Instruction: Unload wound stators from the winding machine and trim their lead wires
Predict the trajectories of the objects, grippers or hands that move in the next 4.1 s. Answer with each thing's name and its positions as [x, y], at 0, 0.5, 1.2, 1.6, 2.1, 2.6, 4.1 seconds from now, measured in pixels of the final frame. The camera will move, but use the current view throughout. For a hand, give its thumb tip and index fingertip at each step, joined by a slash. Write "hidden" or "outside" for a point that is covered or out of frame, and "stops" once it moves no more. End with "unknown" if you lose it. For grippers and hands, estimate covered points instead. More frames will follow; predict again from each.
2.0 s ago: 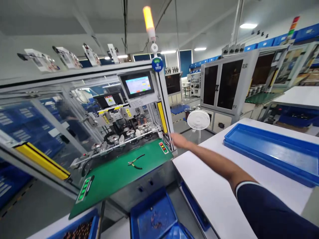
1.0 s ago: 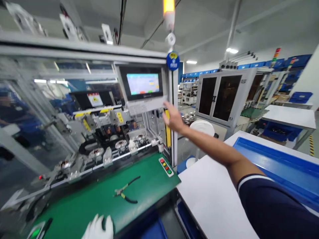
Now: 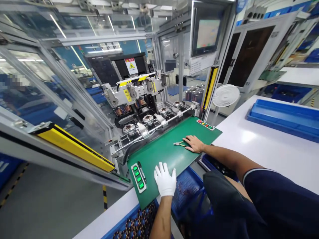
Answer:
black and yellow-green wire cutters: [182, 144] [178, 148] [153, 104] [132, 113] [134, 117] [133, 117] [129, 111]
left hand: [172, 169]/[164, 163] [168, 171]/[159, 165] [196, 147]/[192, 143] [194, 148]/[191, 144] stops
right hand: [185, 147]/[183, 140] [172, 151]/[173, 150] [152, 108]/[148, 112] [128, 118]/[131, 115] [127, 117]/[130, 115] [129, 121]/[135, 123] [124, 112]/[136, 113]

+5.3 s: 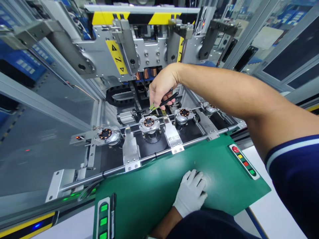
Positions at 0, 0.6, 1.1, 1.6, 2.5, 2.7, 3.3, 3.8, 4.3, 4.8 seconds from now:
black and yellow-green wire cutters: [160, 104] [155, 107] [174, 94] [198, 98] [194, 93] [192, 95] [195, 92] [231, 88] [228, 90] [225, 86]
left hand: [207, 194]/[204, 183] [207, 193]/[205, 182] [206, 192]/[204, 183] [198, 182]/[198, 173] [198, 182]/[198, 172] [199, 183]/[198, 172] [198, 183]/[198, 172] stops
right hand: [153, 105]/[161, 109] [149, 113]/[158, 112] [168, 97]/[169, 101] [192, 99]/[192, 103] [186, 96]/[193, 100] [180, 87]/[196, 97] [188, 92]/[192, 99] [224, 79]/[239, 91] [221, 90]/[220, 96] [215, 81]/[231, 85]

